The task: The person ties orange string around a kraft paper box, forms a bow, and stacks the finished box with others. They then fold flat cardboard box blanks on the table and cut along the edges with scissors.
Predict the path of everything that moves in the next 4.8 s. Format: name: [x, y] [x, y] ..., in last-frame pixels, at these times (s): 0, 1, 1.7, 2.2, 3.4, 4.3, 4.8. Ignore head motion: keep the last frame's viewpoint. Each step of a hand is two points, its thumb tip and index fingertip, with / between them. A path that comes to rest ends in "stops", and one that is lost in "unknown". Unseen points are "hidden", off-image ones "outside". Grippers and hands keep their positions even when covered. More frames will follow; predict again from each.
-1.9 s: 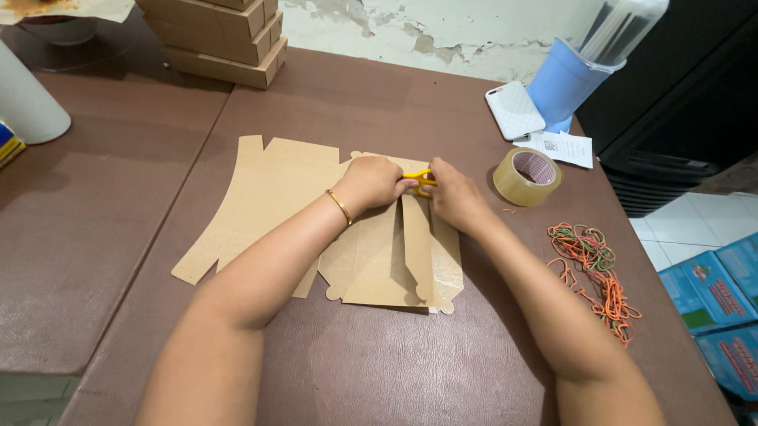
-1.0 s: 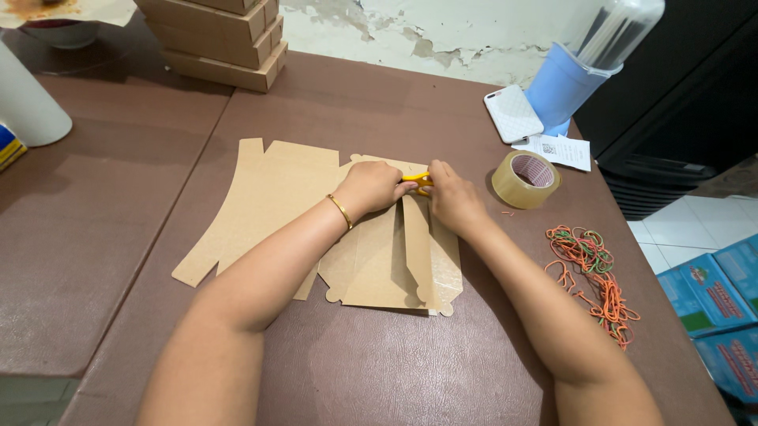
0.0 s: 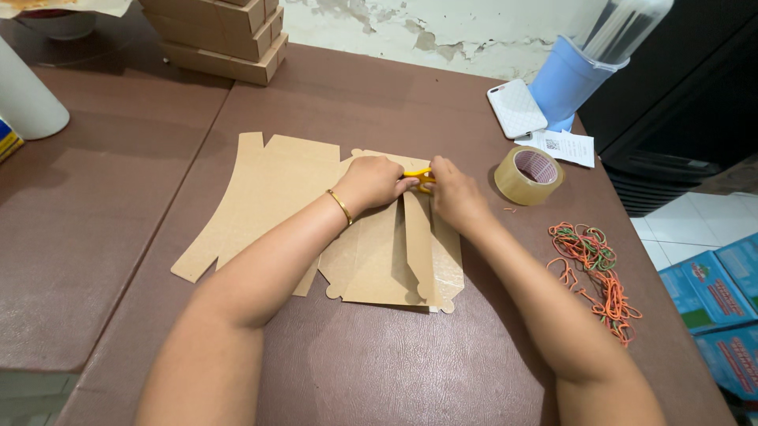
left hand: [414, 184]/[394, 186] [415, 185]/[392, 187] [414, 184]/[392, 186] [413, 183]/[392, 186] [413, 183]/[388, 185] [412, 186]/[386, 187] [398, 185]/[388, 177]

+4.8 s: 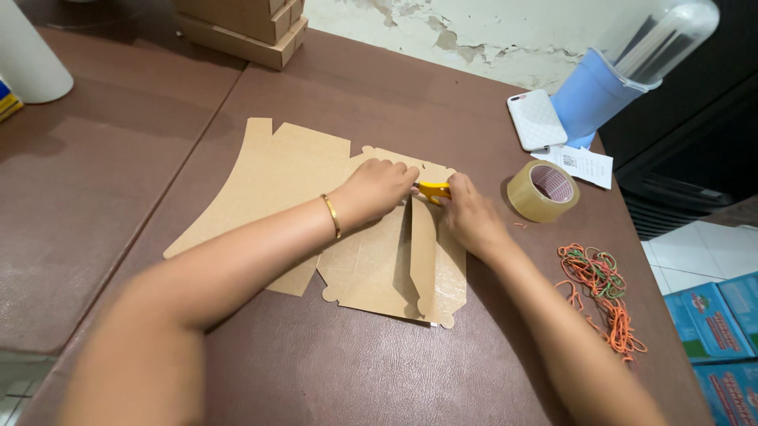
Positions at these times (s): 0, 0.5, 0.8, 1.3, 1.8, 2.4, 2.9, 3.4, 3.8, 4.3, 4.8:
left hand: [414, 193]/[405, 184] [398, 198]/[404, 194] [398, 197]/[402, 193] [397, 198]/[402, 195] [396, 202]/[401, 198] [400, 208]/[401, 204] [402, 207]/[404, 205] stops
right hand: [444, 202]/[451, 187] [445, 204]/[450, 192] stops

